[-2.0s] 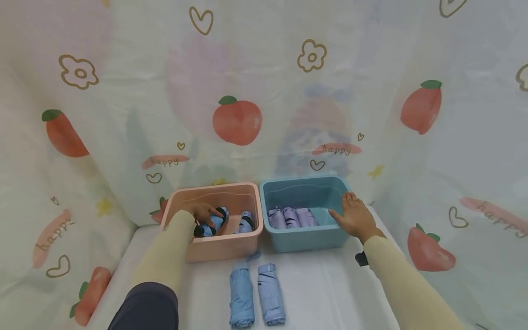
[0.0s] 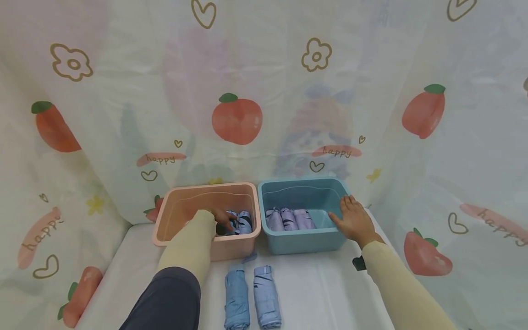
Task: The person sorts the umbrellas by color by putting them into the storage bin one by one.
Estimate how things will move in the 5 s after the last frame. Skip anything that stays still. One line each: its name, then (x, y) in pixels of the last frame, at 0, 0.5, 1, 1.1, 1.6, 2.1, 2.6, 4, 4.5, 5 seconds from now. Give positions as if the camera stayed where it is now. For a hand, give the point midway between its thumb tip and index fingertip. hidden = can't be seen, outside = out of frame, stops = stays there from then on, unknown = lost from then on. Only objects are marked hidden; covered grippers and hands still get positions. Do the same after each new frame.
plain sky-blue folded umbrella: (237, 299) (237, 299) (237, 299) (237, 299) (237, 299) (237, 299) (239, 299) (192, 271) (188, 223) (194, 211)

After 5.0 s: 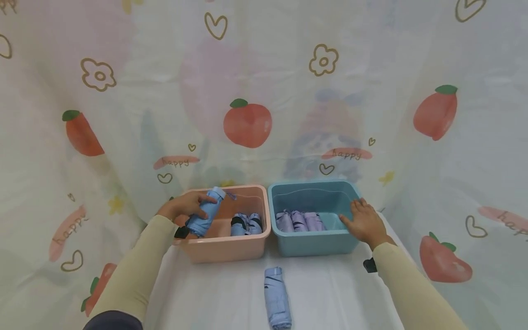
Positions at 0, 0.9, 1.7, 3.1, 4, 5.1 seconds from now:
plain sky-blue folded umbrella: (206, 212) (214, 223) (219, 227) stops
left hand: (223, 209) (226, 225) (228, 232) (238, 227) (234, 218) (288, 291)

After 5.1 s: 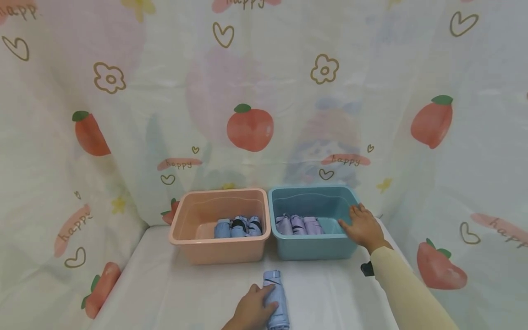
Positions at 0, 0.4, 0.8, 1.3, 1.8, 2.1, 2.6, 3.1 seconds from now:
pale blue folded umbrella with dark lines: (276, 300) (277, 300) (276, 300) (244, 292) (212, 259) (202, 234) (195, 210) (199, 223)
left hand: (287, 293) (291, 295) (289, 296) (260, 291) (228, 258) (217, 232) (212, 207) (216, 220)

